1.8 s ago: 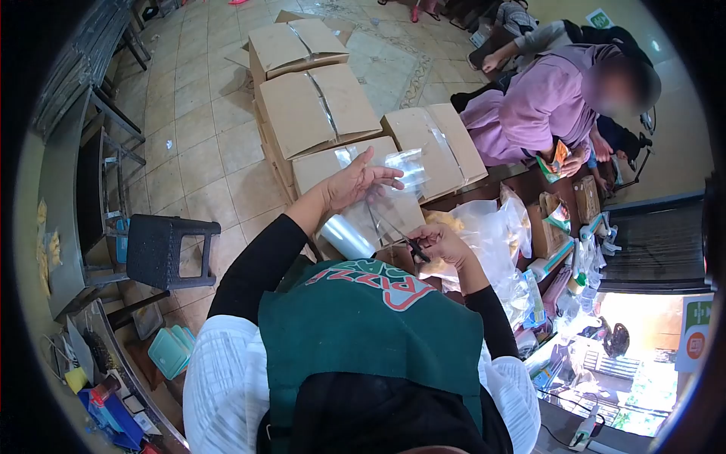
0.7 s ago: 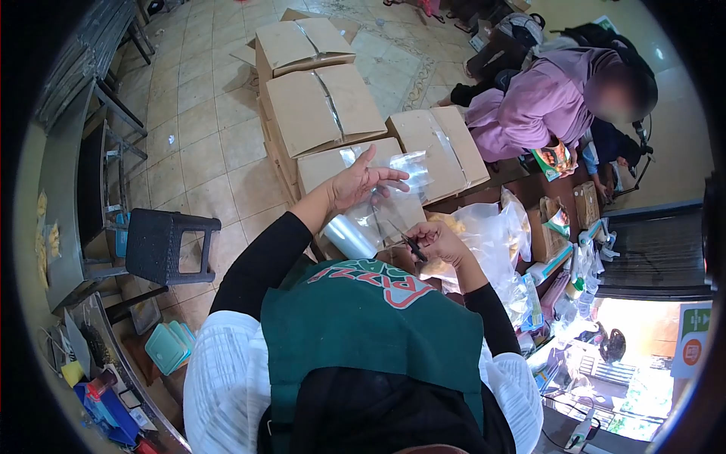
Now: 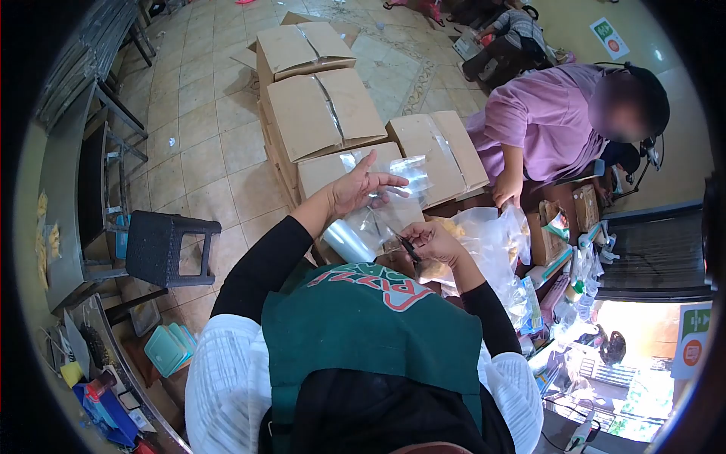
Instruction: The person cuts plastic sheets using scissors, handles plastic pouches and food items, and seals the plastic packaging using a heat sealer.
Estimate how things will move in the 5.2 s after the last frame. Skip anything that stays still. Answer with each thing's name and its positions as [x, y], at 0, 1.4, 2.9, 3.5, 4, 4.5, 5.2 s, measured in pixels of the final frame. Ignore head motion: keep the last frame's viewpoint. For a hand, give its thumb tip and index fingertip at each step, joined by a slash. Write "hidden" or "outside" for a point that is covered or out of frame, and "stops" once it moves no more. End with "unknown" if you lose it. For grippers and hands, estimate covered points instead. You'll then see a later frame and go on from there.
black-handled scissors: [404, 242] [403, 240] [401, 242] [397, 241] [397, 241] [398, 239] [443, 233]
clear plastic sheet: [390, 209] [390, 205] [395, 215] [396, 215] [397, 215] [398, 214] [411, 180]
left hand: [373, 149]/[406, 185] [375, 148]/[408, 189] [374, 225]/[395, 203] [376, 230]/[396, 208] [377, 232]/[397, 210] [378, 235]/[396, 215] [389, 186]/[386, 177]
right hand: [410, 255]/[400, 239] [406, 255]/[399, 237] [404, 258]/[398, 237] [400, 258]/[395, 238] [401, 257]/[395, 237] [400, 254]/[395, 234] [446, 260]/[440, 232]

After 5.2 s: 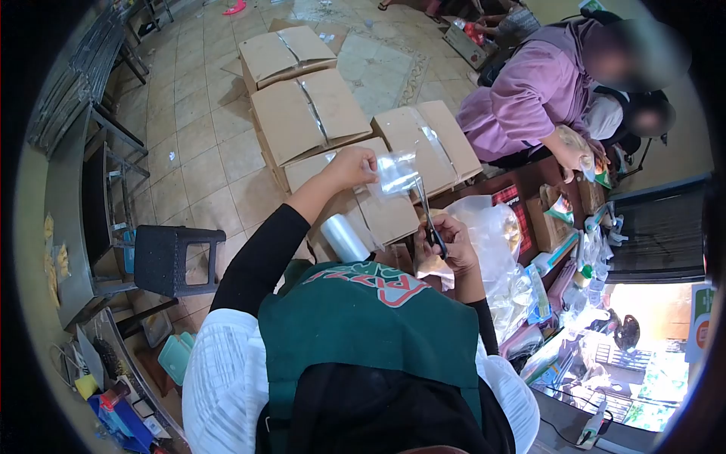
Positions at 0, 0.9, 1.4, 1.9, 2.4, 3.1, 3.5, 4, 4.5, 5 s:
black-handled scissors: [430, 225] [414, 251] [412, 259] [399, 252] [395, 250] [394, 250] [394, 249] [392, 247] [392, 245] [385, 240]
left hand: [374, 181]/[370, 173] [363, 194]/[366, 191] [362, 170]/[379, 185] [348, 155]/[382, 181] [345, 153]/[381, 178] [344, 152]/[382, 179] [341, 152]/[381, 179] [338, 152]/[379, 177] [334, 148]/[377, 175] [331, 145]/[375, 173]
right hand: [434, 252]/[427, 224] [414, 270]/[412, 245] [418, 273]/[410, 257] [407, 264]/[396, 249] [405, 266]/[393, 250] [404, 261]/[393, 246] [405, 260]/[394, 247] [401, 259]/[390, 245] [401, 256]/[389, 243] [389, 252]/[380, 237]

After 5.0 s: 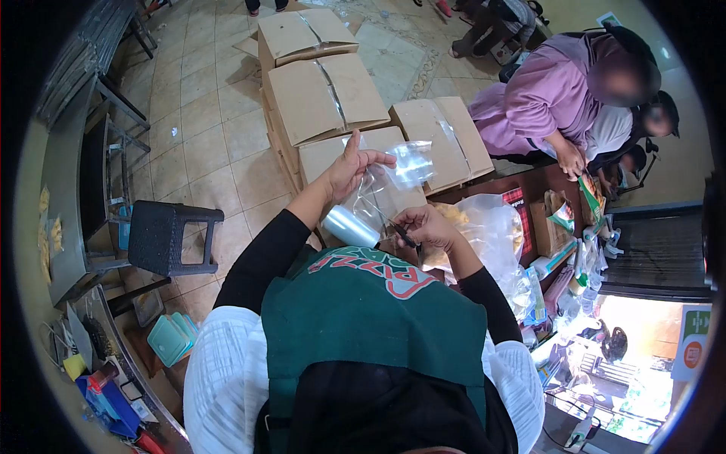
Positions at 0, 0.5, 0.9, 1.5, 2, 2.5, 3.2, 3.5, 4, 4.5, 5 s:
clear plastic sheet: [377, 193] [378, 193] [380, 191] [392, 193] [387, 194] [390, 196] [390, 196] [389, 197] [393, 192] stops
left hand: [354, 128]/[393, 162] [359, 126]/[398, 161] [362, 124]/[400, 162] [387, 180]/[402, 170] [375, 188]/[391, 178] [380, 192]/[390, 185] [383, 189]/[393, 180] [380, 189]/[392, 182] [371, 138]/[396, 179] [356, 128]/[399, 177] [360, 131]/[397, 175]

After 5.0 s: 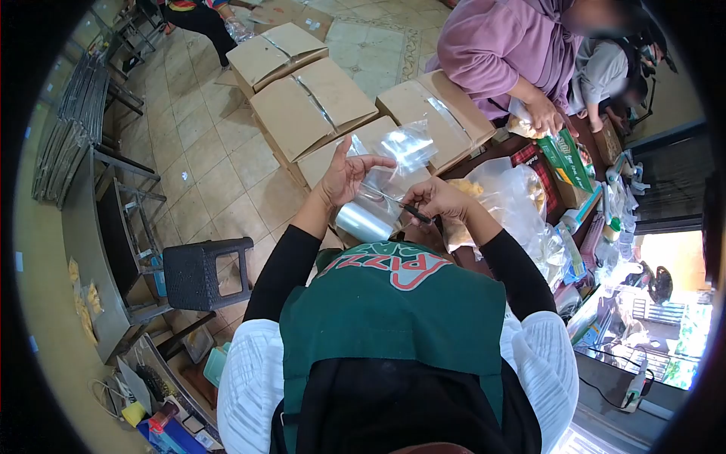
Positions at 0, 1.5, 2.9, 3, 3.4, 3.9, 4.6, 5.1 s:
black-handled scissors: [407, 208] [406, 208] [399, 207] [398, 208] [400, 208] [398, 212] [435, 183] [454, 169]
clear plastic sheet: [388, 182] [391, 181] [392, 182] [394, 183] [393, 183] [391, 184] [409, 171] [416, 154]
left hand: [344, 133]/[394, 165] [341, 134]/[399, 165] [343, 138]/[401, 174] [347, 139]/[403, 178] [346, 138]/[403, 179] [347, 138]/[405, 178] [395, 159]/[394, 142] [401, 157]/[402, 133]
right hand: [418, 218]/[404, 207] [415, 222]/[402, 208] [408, 228]/[401, 216] [407, 227]/[400, 215] [411, 229]/[402, 216] [407, 231]/[395, 215] [433, 204]/[428, 172] [464, 188]/[435, 160]

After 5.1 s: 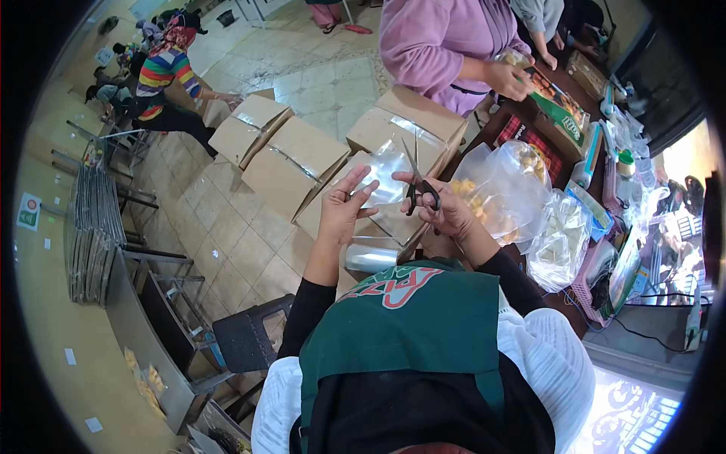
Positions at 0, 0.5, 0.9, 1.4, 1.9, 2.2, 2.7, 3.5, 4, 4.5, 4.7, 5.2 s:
black-handled scissors: [417, 182] [414, 186] [413, 198] [414, 194] [406, 204] [413, 178] [402, 177] [426, 166] [419, 169] [396, 193] [396, 192] [403, 178]
clear plastic sheet: [388, 170] [384, 173] [381, 179] [382, 178] [385, 178] [386, 177] [381, 173] [389, 170] [385, 172] [373, 182] [370, 180] [383, 178]
clear plastic sheet: [380, 182] [376, 185] [369, 186] [372, 186] [350, 198] [342, 200] [339, 201] [343, 196] [344, 194] [360, 194] [354, 197] [316, 205]
left hand: [369, 189]/[364, 167] [366, 197]/[361, 172] [366, 196]/[356, 163] [359, 189]/[351, 167] [343, 217]/[330, 189] [338, 217]/[321, 194] [340, 220]/[307, 194] [335, 206]/[311, 191] [313, 199]/[303, 195] [353, 188]/[349, 172] [344, 190]/[336, 182] [306, 200]/[280, 197]
right hand: [428, 197]/[402, 179] [427, 205]/[400, 188] [423, 225]/[401, 199] [425, 220]/[402, 197] [410, 221]/[395, 200] [409, 192]/[407, 171] [398, 190]/[401, 180] [419, 186]/[418, 158] [413, 188]/[409, 158] [396, 212]/[384, 186] [395, 212]/[385, 187] [398, 196]/[405, 172]

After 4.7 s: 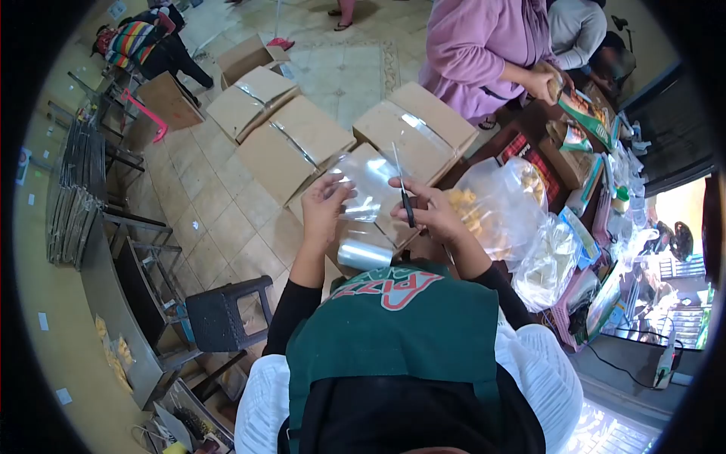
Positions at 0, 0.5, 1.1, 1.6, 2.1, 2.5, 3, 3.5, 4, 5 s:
black-handled scissors: [404, 195] [409, 180] [408, 186] [393, 207] [391, 198] [406, 181] [408, 190] [416, 177] [426, 178] [445, 175]
clear plastic sheet: [372, 176] [382, 175] [387, 179] [384, 180] [383, 180] [388, 177] [396, 173] [399, 164] [415, 148] [423, 145]
clear plastic sheet: [357, 193] [314, 194] [322, 191] [330, 195] [329, 195] [338, 189] [343, 186] [345, 185] [341, 185] [323, 186]
left hand: [347, 184]/[339, 174] [304, 187]/[277, 180] [301, 185]/[284, 181] [325, 192]/[312, 182] [327, 195]/[312, 183] [334, 190]/[323, 181] [331, 186]/[322, 178] [325, 186]/[319, 179] [326, 185]/[320, 178] [288, 185]/[272, 184]
right hand: [400, 217]/[393, 187] [402, 198]/[411, 174] [405, 208]/[409, 184] [397, 226]/[398, 197] [392, 219]/[395, 195] [408, 203]/[411, 178] [412, 210]/[411, 178] [419, 196]/[416, 167] [420, 191]/[424, 165] [449, 179]/[435, 163]

